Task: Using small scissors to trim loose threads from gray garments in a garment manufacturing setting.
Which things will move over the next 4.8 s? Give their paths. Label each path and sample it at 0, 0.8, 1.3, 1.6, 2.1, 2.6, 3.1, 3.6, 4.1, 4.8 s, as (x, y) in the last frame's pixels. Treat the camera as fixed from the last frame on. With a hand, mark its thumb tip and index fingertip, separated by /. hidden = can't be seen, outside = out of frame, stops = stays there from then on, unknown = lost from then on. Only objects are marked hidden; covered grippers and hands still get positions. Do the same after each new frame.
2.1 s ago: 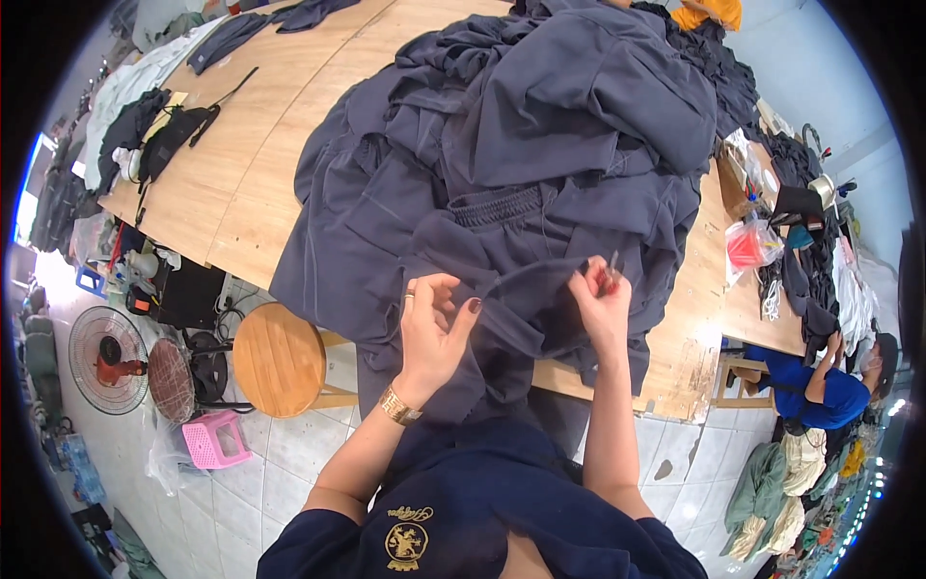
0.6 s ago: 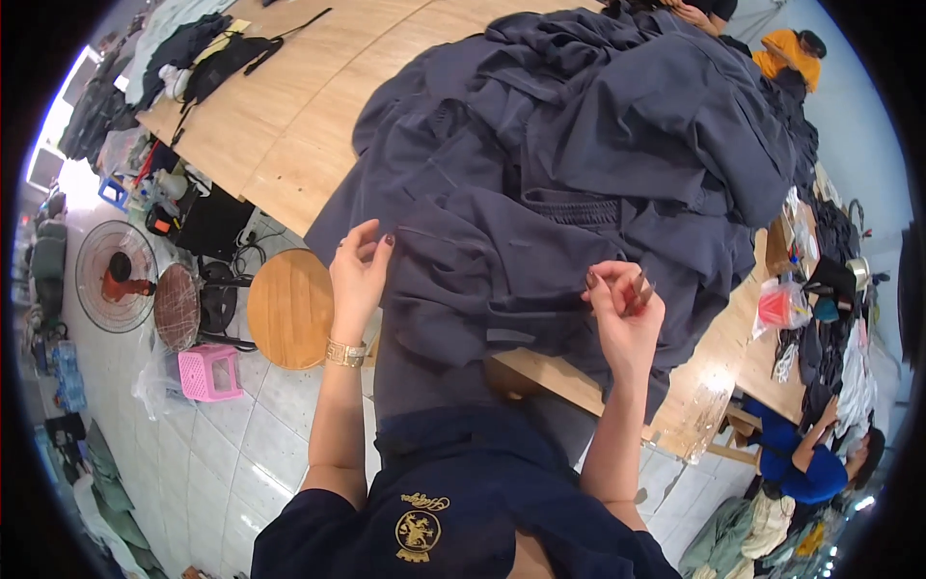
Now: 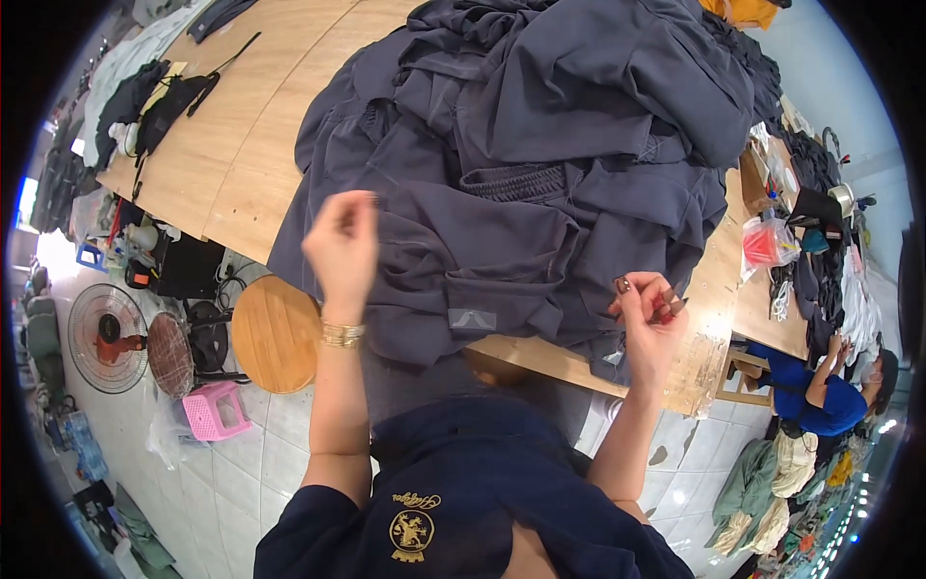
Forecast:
small red-handled scissors: (671, 305) (574, 267) (540, 270) (491, 270) (598, 244) (547, 241) (561, 256) (533, 270) (562, 257) (509, 285)
gray shorts: (456, 282) (437, 274) (423, 283) (424, 271) (446, 289) (452, 295) (450, 291) (450, 306) stops
left hand: (371, 204)/(368, 199) (361, 232)/(377, 235) (292, 246)/(374, 214) (303, 242)/(363, 214) (402, 248)/(367, 209) (472, 270)/(467, 257) (456, 262)/(450, 253) (456, 271)/(461, 257) stops
right hand: (623, 285)/(641, 315) (516, 278)/(535, 291) (492, 285)/(524, 299) (446, 281)/(458, 273) (536, 264)/(568, 277) (504, 253)/(530, 269) (505, 258)/(536, 277) (496, 272)/(512, 267) (508, 269)/(529, 266) (491, 299)/(520, 306)

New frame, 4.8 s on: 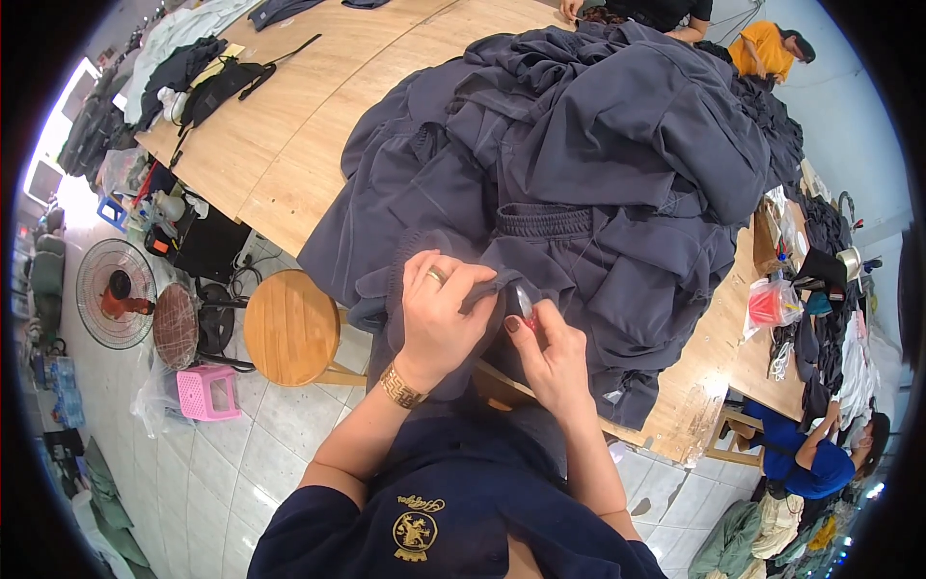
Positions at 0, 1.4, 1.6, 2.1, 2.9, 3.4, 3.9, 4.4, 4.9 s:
small red-handled scissors: (527, 310) (574, 294) (566, 299) (599, 289) (491, 280) (538, 269) (539, 270) (586, 265) (556, 280)
gray shorts: (470, 318) (480, 312) (482, 314) (459, 320) (438, 342) (443, 318) (477, 330) (476, 335) (460, 332)
left hand: (483, 289)/(485, 278) (488, 295)/(492, 281) (501, 312)/(503, 296) (423, 304)/(411, 295) (363, 318)/(354, 320) (372, 258)/(368, 238) (450, 297)/(444, 261) (445, 282)/(442, 268) (423, 238)/(424, 258)
right hand: (510, 320)/(534, 331) (555, 301)/(573, 317) (543, 304)/(564, 315) (558, 292)/(587, 306) (483, 303)/(501, 287) (520, 295)/(534, 282) (514, 302)/(530, 288) (545, 288)/(565, 284) (537, 289)/(544, 282)

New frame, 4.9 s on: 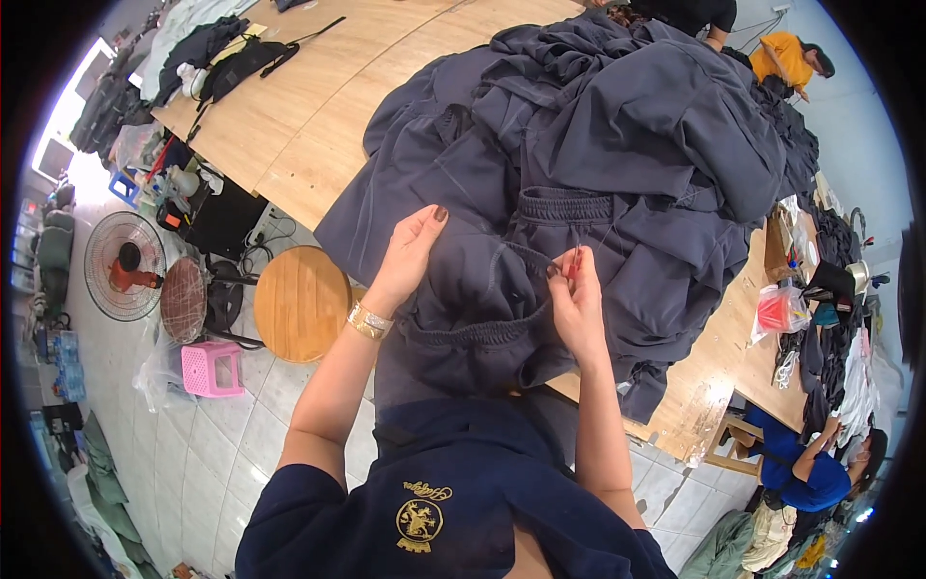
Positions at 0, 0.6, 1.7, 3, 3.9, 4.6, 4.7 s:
small red-handled scissors: (576, 265) (581, 266) (594, 281) (690, 297) (668, 334) (619, 356) (608, 357)
gray shorts: (477, 311) (481, 307) (488, 315) (517, 326) (353, 2) outside outside
left hand: (446, 216)/(446, 236) (438, 231)/(442, 240) (453, 291)/(437, 260) (525, 355)/(533, 331) outside (534, 172)/(523, 173) (553, 167)/(532, 163)
right hand: (556, 273)/(563, 266) (555, 271)/(567, 273) (558, 273)/(577, 283) (634, 285)/(661, 294) (637, 328)/(651, 338) (583, 342)/(598, 366) (573, 343)/(591, 365)

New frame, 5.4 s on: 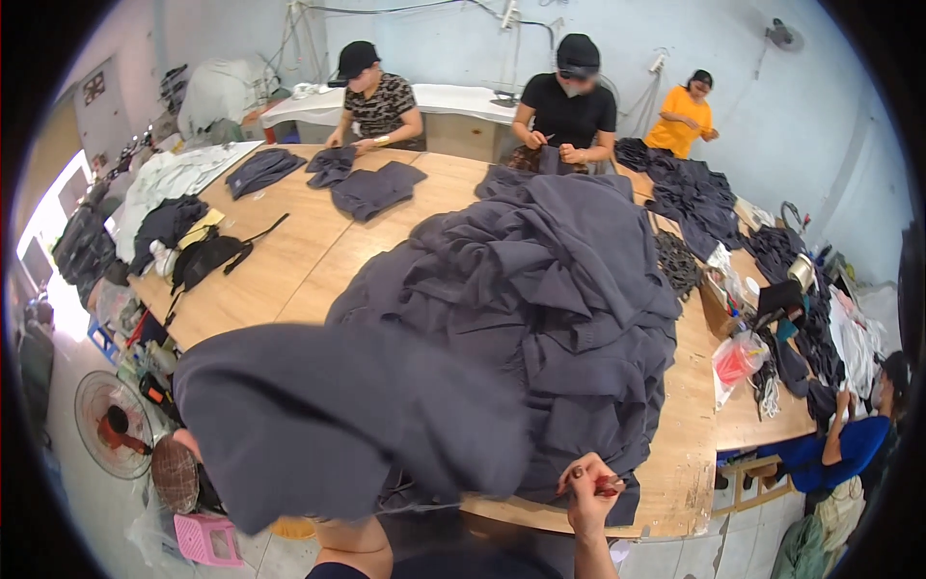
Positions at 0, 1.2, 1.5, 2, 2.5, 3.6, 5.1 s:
small red-handled scissors: (609, 483) (635, 469) (641, 464) (595, 461) (585, 470) (598, 447) (516, 498)
gray shorts: (347, 413) (493, 458) (483, 466) (459, 439) (437, 435) (453, 436) (434, 446)
left hand: (288, 378)/(290, 347) (478, 490)/(473, 465) (418, 474)/(429, 452) (496, 430)/(490, 412) (529, 475)/(513, 444) (501, 458)/(510, 447) (471, 482)/(489, 494)
right hand: (570, 469)/(576, 490) (596, 454)/(609, 470) (603, 455)/(617, 470) (558, 458)/(577, 471) (539, 463)/(562, 483) (556, 435)/(576, 460) (493, 490)/(515, 498)

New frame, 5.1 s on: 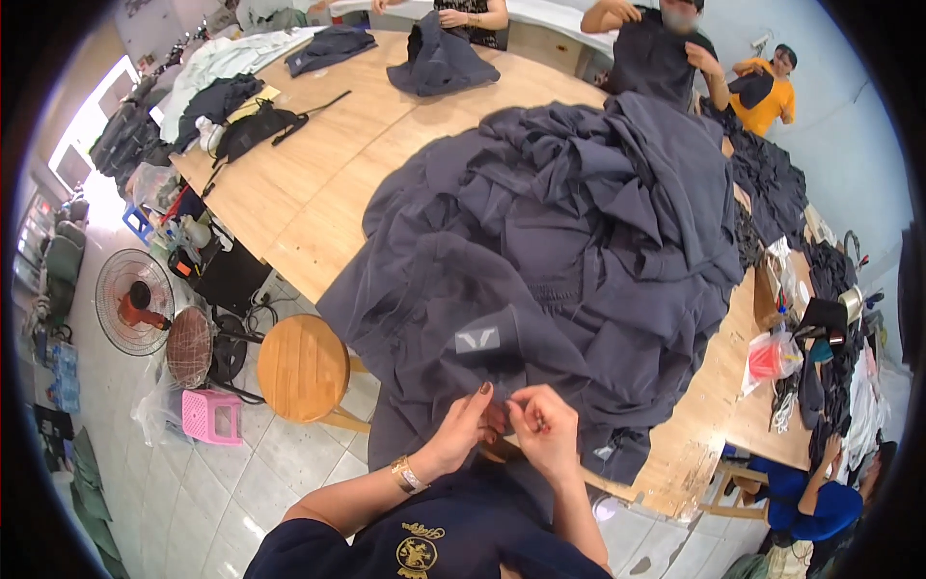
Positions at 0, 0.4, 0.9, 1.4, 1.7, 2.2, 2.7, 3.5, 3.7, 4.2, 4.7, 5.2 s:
small red-handled scissors: (534, 420) (593, 396) (415, 411) (411, 429) (422, 422) (412, 424) (416, 429) (627, 391) (601, 389) (627, 390) (653, 384) (729, 410)
gray shorts: (463, 340) (457, 333) (406, 350) (445, 323) (455, 319) (463, 327) (458, 332) (435, 313) (435, 343) (458, 345) (447, 354) (470, 369)
left hand: (490, 390)/(506, 408) (539, 386)/(540, 391) (398, 430)/(386, 430) (553, 385)/(535, 384) (564, 352)/(548, 352) (568, 335)/(558, 340) (548, 341)/(545, 350) (502, 323)/(502, 324) (529, 413)/(514, 411) (496, 348)/(502, 365) (500, 326)/(511, 346) (521, 373)/(503, 387)
right hand: (512, 405)/(533, 419) (535, 387)/(553, 408) (368, 464)/(409, 454) (374, 468)/(411, 462) (382, 456)/(420, 452) (374, 445)/(404, 449) (381, 453)/(409, 455) (580, 379)/(594, 405) (558, 376)/(575, 395) (599, 370)/(606, 381) (638, 360)/(632, 383) (714, 410)/(721, 399)

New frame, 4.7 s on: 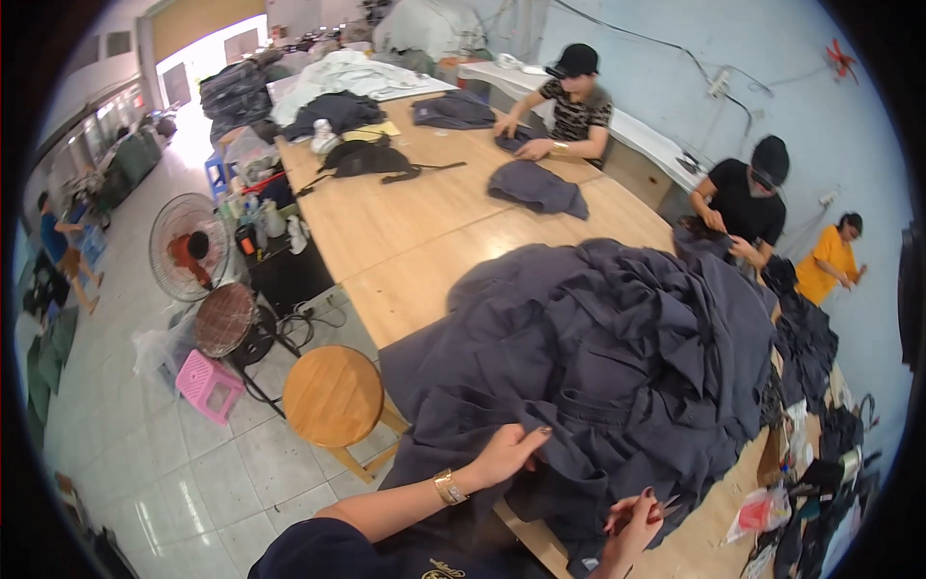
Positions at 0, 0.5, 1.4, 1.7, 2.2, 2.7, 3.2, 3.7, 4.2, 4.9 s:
small red-handled scissors: (660, 511) (712, 549) (674, 567) (663, 571) stops
gray shorts: (492, 441) (501, 460) (473, 455) (477, 450) (479, 448) (482, 454) (477, 453) (473, 449) (478, 449) (480, 445)
left hand: (548, 433)/(548, 452) (546, 477)/(523, 484) (513, 467)/(511, 452) (517, 473)/(516, 462) (526, 477)/(525, 468) (533, 481)/(529, 474) (532, 480)/(529, 473) (533, 482)/(531, 472) (534, 477)/(531, 470) (547, 480)/(546, 467)
right hand: (652, 490)/(639, 508) (698, 548)/(707, 540) (692, 554)/(708, 557) unknown

